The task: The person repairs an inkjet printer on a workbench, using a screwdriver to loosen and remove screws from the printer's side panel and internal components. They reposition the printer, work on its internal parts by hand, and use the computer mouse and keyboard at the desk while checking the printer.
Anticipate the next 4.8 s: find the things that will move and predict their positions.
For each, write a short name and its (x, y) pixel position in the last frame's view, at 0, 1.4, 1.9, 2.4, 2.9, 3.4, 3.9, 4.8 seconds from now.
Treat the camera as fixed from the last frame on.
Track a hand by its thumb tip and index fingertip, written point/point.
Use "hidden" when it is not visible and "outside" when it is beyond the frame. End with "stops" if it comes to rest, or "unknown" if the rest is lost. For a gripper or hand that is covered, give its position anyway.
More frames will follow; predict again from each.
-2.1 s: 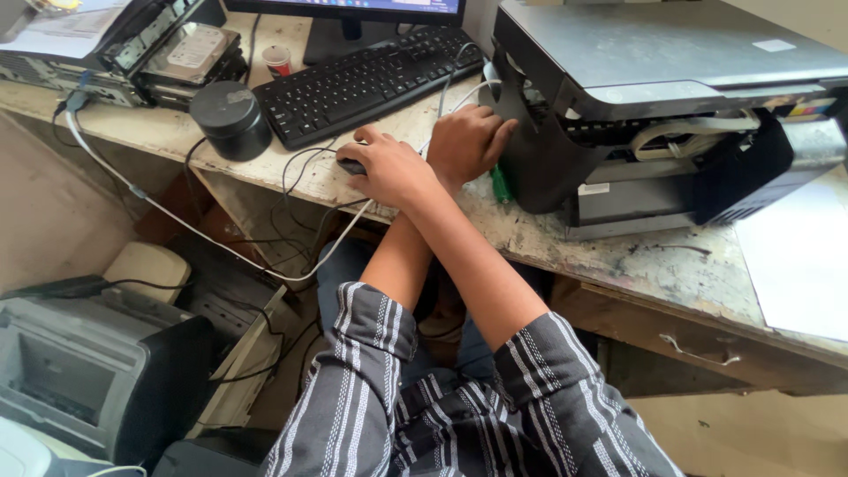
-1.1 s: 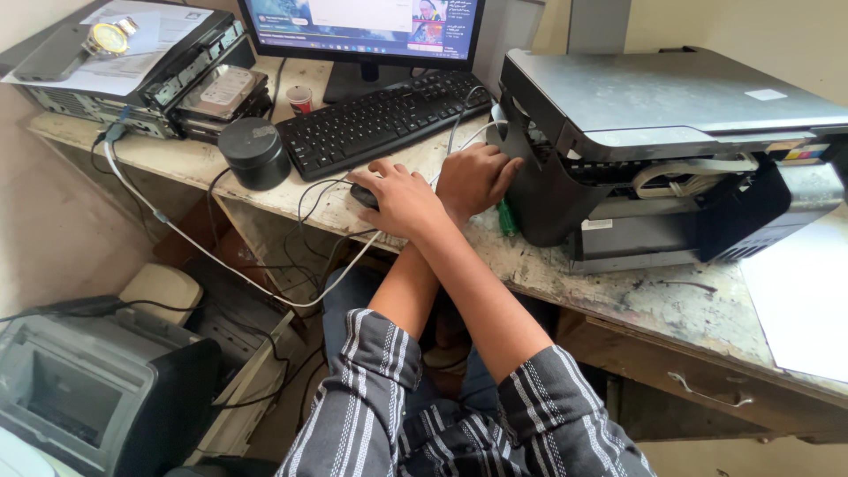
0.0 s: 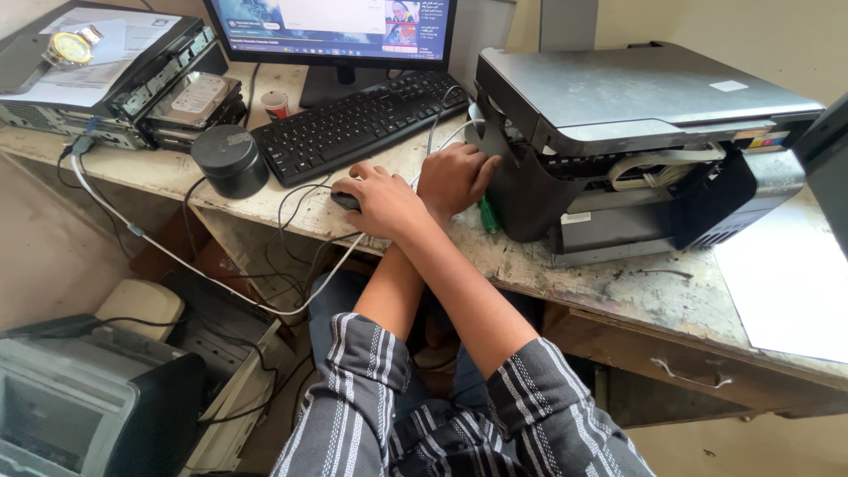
right hand: (351, 219)/(335, 189) (358, 215)/(338, 183) (337, 211)/(333, 185) (715, 238)/(714, 233) outside (840, 334)/outside (836, 321)/outside (831, 320)/outside

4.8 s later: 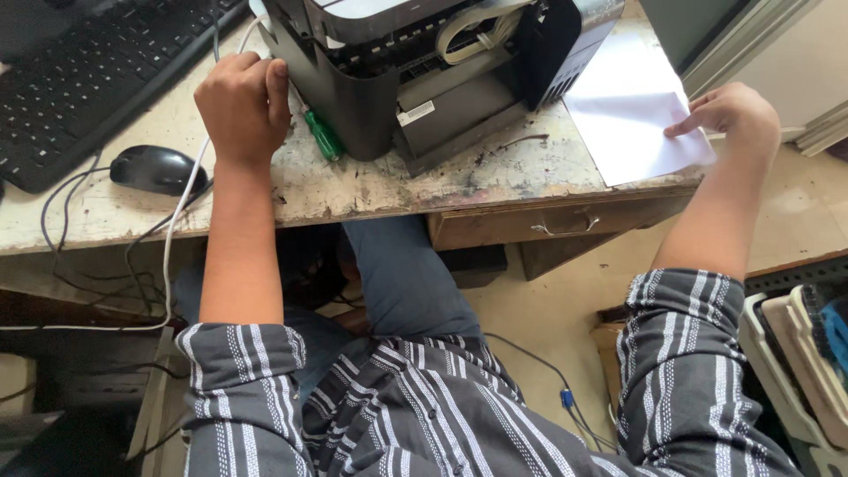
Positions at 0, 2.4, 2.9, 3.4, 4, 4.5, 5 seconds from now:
white sheet of paper: (633, 113) hidden hidden outside outside outside outside
left hand: (278, 60)/(272, 91) (264, 59)/(259, 91) (269, 61)/(265, 87) (268, 60)/(264, 86) (258, 47)/(253, 73) (267, 50)/(260, 77) (277, 64)/(265, 83)

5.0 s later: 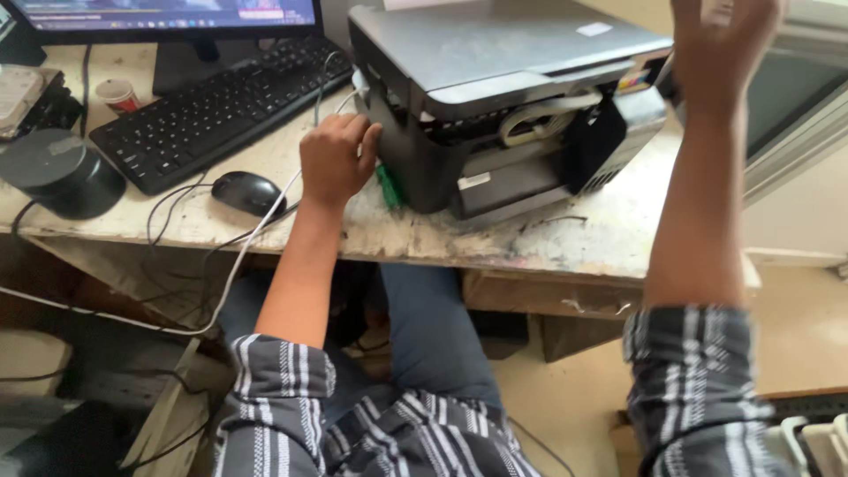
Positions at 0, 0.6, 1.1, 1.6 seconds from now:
left hand: (377, 126)/(363, 138) (386, 124)/(368, 129) (413, 148)/(391, 123) (407, 147)/(387, 126)
right hand: outside/(715, 15) (683, 106)/(678, 119) (691, 115)/(667, 127) (698, 110)/(658, 138)

